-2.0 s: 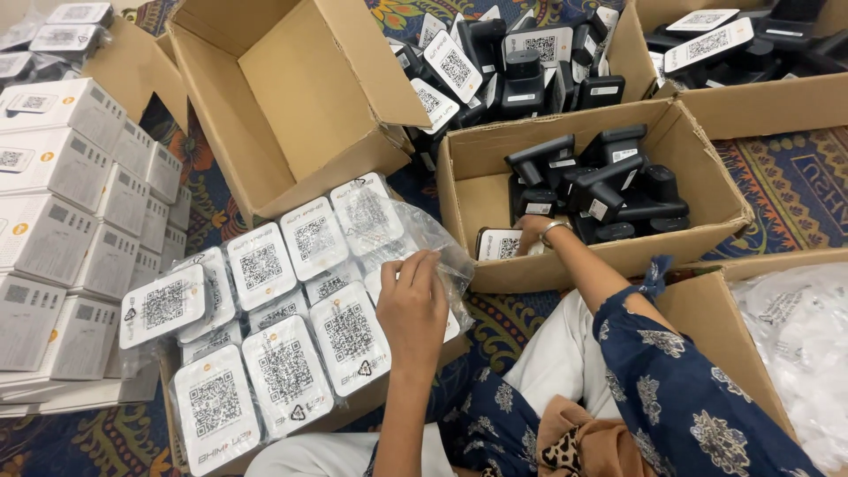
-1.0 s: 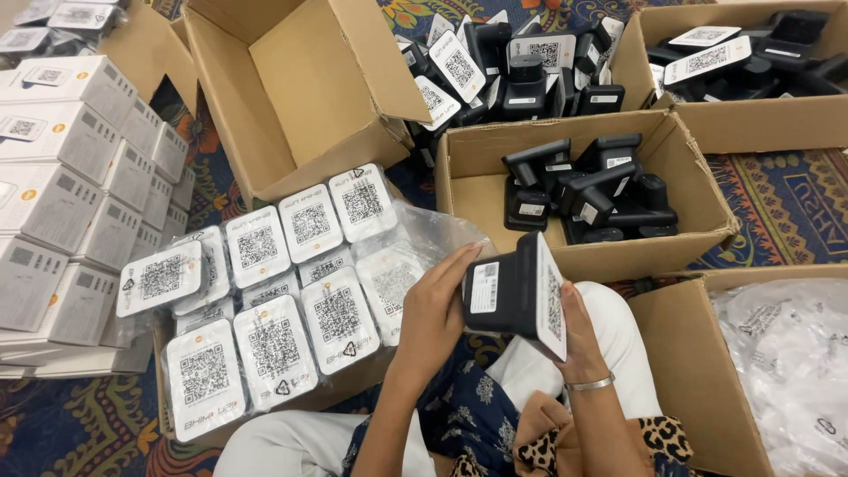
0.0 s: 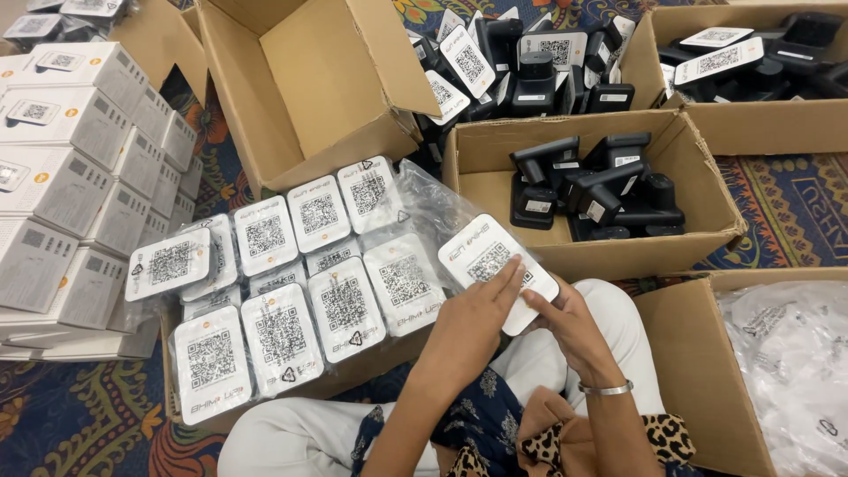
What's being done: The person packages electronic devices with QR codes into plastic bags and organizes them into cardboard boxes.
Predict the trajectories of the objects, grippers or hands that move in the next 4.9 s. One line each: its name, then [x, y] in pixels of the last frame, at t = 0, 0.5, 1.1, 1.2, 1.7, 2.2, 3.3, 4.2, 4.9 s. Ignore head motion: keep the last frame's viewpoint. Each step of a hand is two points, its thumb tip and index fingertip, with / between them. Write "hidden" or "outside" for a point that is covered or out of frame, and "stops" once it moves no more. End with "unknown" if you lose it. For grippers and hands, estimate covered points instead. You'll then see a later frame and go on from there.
black QR code device with white face: [497, 272] [449, 241] [397, 290] [402, 298] [389, 301] [392, 296] [397, 285] [171, 318] [197, 319]
clear plastic bag: [457, 228] [464, 248] [394, 260] [402, 274] [391, 277] [382, 257] [396, 275] [175, 319] [197, 322]
left hand: [488, 319]/[518, 267] [508, 349]/[544, 279] [419, 282]/[459, 218] [393, 261]/[418, 215] [350, 247]/[345, 226] [309, 233]/[307, 224] [380, 241]/[351, 227] [160, 326]/[152, 309] [192, 326]/[174, 309]
right hand: [528, 293]/[520, 276] [497, 264]/[480, 255] [400, 256]/[389, 240] [395, 258]/[382, 249] [367, 271]/[377, 256] [416, 220]/[420, 191] [375, 238]/[371, 238] [187, 314]/[188, 319] [232, 330]/[233, 287]

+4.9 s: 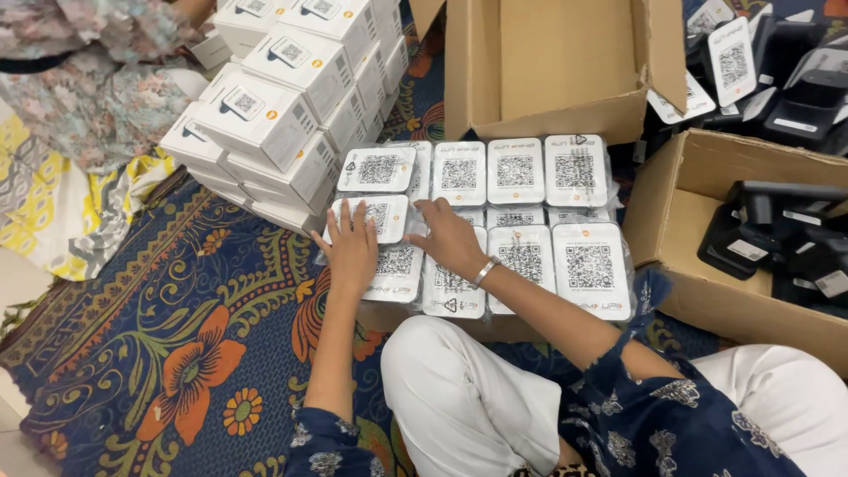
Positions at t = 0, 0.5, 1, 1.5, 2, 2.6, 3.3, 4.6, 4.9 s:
black QR code device with white face: [368, 219] [349, 221] [354, 236] [351, 243] [281, 369] outside outside [75, 457] [71, 468]
clear plastic bag: [367, 221] [345, 228] [348, 243] [346, 251] [278, 377] outside outside [76, 466] outside
cardboard box packed with bagged devices: [484, 236] [478, 236] [488, 240] [489, 243] [418, 288] [252, 385] [208, 390] [191, 359] [197, 364]
left hand: [371, 223]/[361, 203] [471, 150]/[452, 145] [476, 145]/[441, 159] [469, 149]/[434, 165] [362, 206]/[335, 233] [195, 314]/[170, 329] [335, 408]/[303, 361] [268, 310]/[229, 289] [227, 226]/[211, 243]
right hand: [407, 240]/[418, 203] [567, 307]/[639, 248] [606, 337]/[623, 263] [602, 329]/[629, 264] [555, 288]/[549, 230] [400, 342]/[358, 296] [377, 328]/[327, 282] [363, 331]/[298, 307] [363, 331]/[300, 307]

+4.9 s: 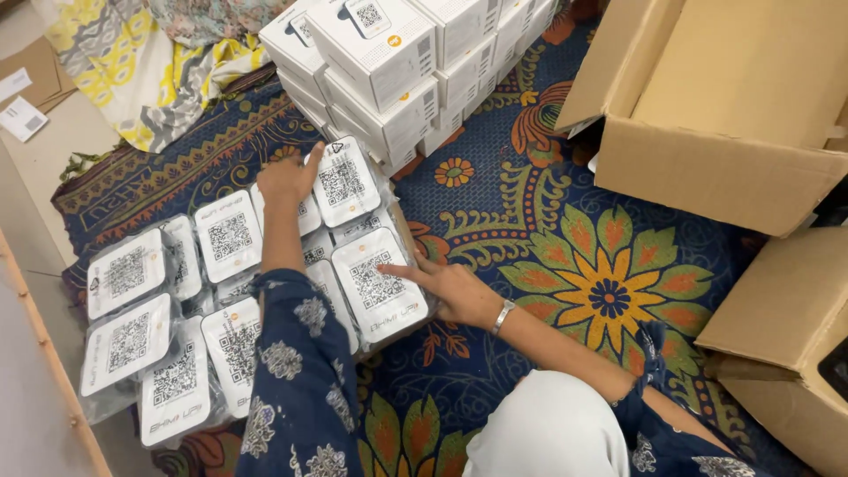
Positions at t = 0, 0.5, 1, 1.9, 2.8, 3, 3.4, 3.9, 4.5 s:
black QR code device with white face: [127, 343] [124, 407] [121, 384] [101, 321] [120, 266] stops
clear plastic bag: [126, 352] [124, 417] [120, 394] [101, 331] [122, 275] stops
cardboard box packed with bagged devices: [265, 285] [251, 322] [237, 312] [218, 258] [245, 237] stops
open empty cardboard box: [729, 106] [729, 106] [729, 106] [729, 106] [742, 73] [729, 104] [617, 177] [562, 238] [537, 220]
left hand: [321, 148]/[297, 159] [275, 183]/[256, 192] [362, 347]/[352, 318] [323, 274]/[320, 258] [417, 223]/[419, 189] [597, 241]/[617, 172] [592, 325]/[594, 311] [569, 380]/[573, 353] [479, 322]/[507, 309]
right hand: [432, 308]/[381, 262] [429, 292]/[369, 256] [415, 288]/[375, 236] [395, 238]/[352, 186] [718, 174]/[714, 175] [723, 237]/[715, 220] [674, 341]/[670, 318] [651, 400]/[653, 369] [617, 390]/[623, 362]

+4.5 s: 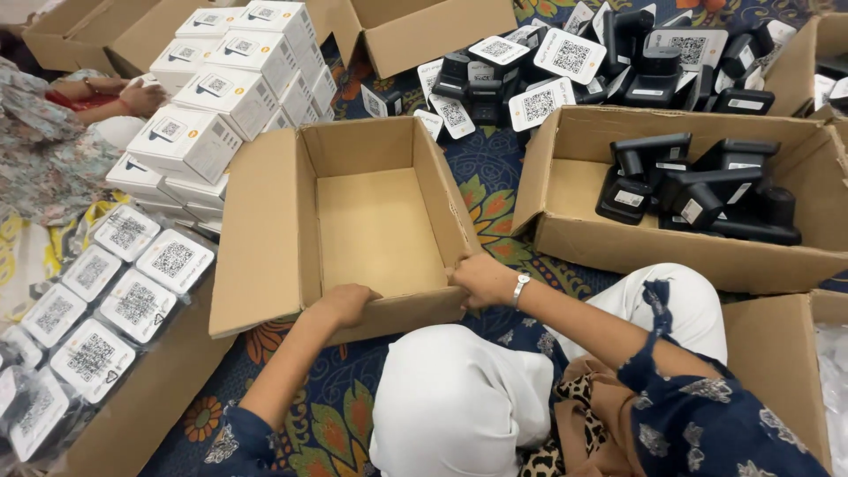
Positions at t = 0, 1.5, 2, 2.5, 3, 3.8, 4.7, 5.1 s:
open empty cardboard box: [371, 225] [388, 214] [382, 221] stops
clear plastic bag: hidden hidden hidden hidden hidden [661, 188] [561, 209] [555, 223]
left hand: [359, 319]/[379, 299] [315, 292]/[325, 295] [420, 228]/[429, 205] [781, 259]/[813, 234] [816, 325]/outside [594, 174]/[604, 157] [497, 192]/[520, 165] [497, 198]/[514, 181]
right hand: [464, 308]/[458, 286] [405, 310]/[409, 305] [475, 221]/[478, 195] outside [831, 340]/outside [785, 202]/[772, 199] [678, 227]/[652, 219] [651, 240]/[625, 233]

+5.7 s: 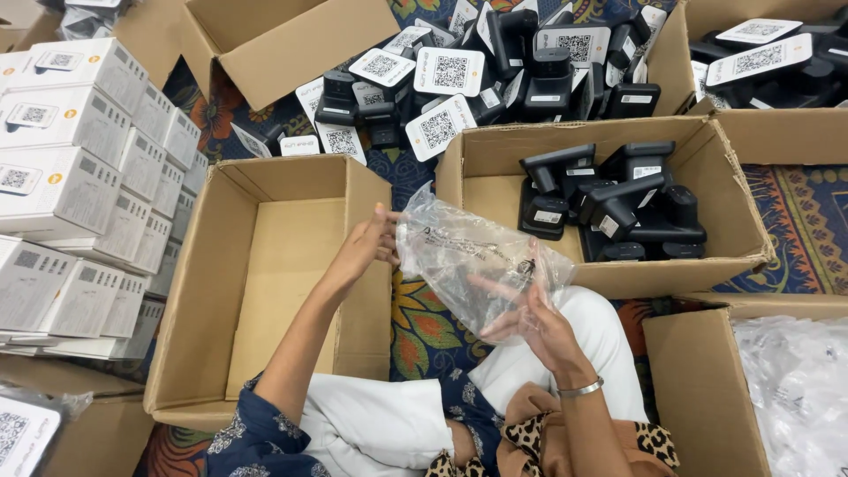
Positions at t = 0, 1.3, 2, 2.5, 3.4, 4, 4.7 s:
clear plastic bag: [477, 265] [433, 242] [440, 230] [439, 257] [424, 270] [425, 267] [435, 291]
black QR code device with white face: [555, 166] [555, 166] [560, 169] [541, 172] [473, 267] [417, 268] [433, 306]
left hand: [384, 208]/[410, 220] [495, 297]/[478, 238] [417, 244]/[437, 220] [426, 250]/[432, 222] [418, 235]/[440, 208] [454, 279]/[477, 230] [405, 267]/[424, 239]
right hand: [537, 282]/[536, 244] [518, 276]/[499, 228] [563, 144]/[582, 161] [574, 155]/[575, 158] [513, 279]/[504, 260] [447, 266]/[453, 261] [482, 291]/[440, 270]

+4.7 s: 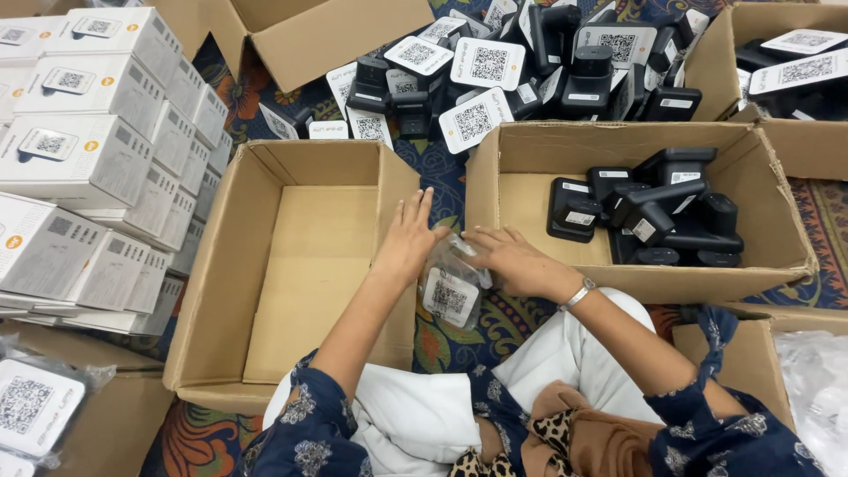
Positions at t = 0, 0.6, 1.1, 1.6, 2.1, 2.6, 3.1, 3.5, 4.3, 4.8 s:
clear plastic bag: [453, 281] [454, 273] [453, 292] [444, 287] [446, 297] [450, 306] [436, 301] [372, 160] [304, 213] [287, 194]
black QR code device with white face: [450, 295] [451, 287] [453, 298] [451, 300] [451, 311] [453, 308] [439, 300] [372, 162] [303, 213] [288, 191]
left hand: [422, 255]/[443, 227] [424, 243]/[417, 240] [424, 286]/[418, 287] [415, 287]/[412, 283] [431, 255]/[425, 257] [466, 299]/[441, 272] [435, 284]/[439, 268] [368, 182]/[351, 173] [341, 161]/[293, 136] [365, 166]/[321, 135]
right hand: [503, 282]/[460, 259] [498, 272]/[499, 274] [478, 295]/[488, 256] [456, 290]/[453, 260] [448, 300]/[445, 273] [450, 284]/[453, 285] [484, 262]/[467, 259] [398, 186]/[374, 184] [314, 194]/[306, 175] [350, 247]/[336, 231]

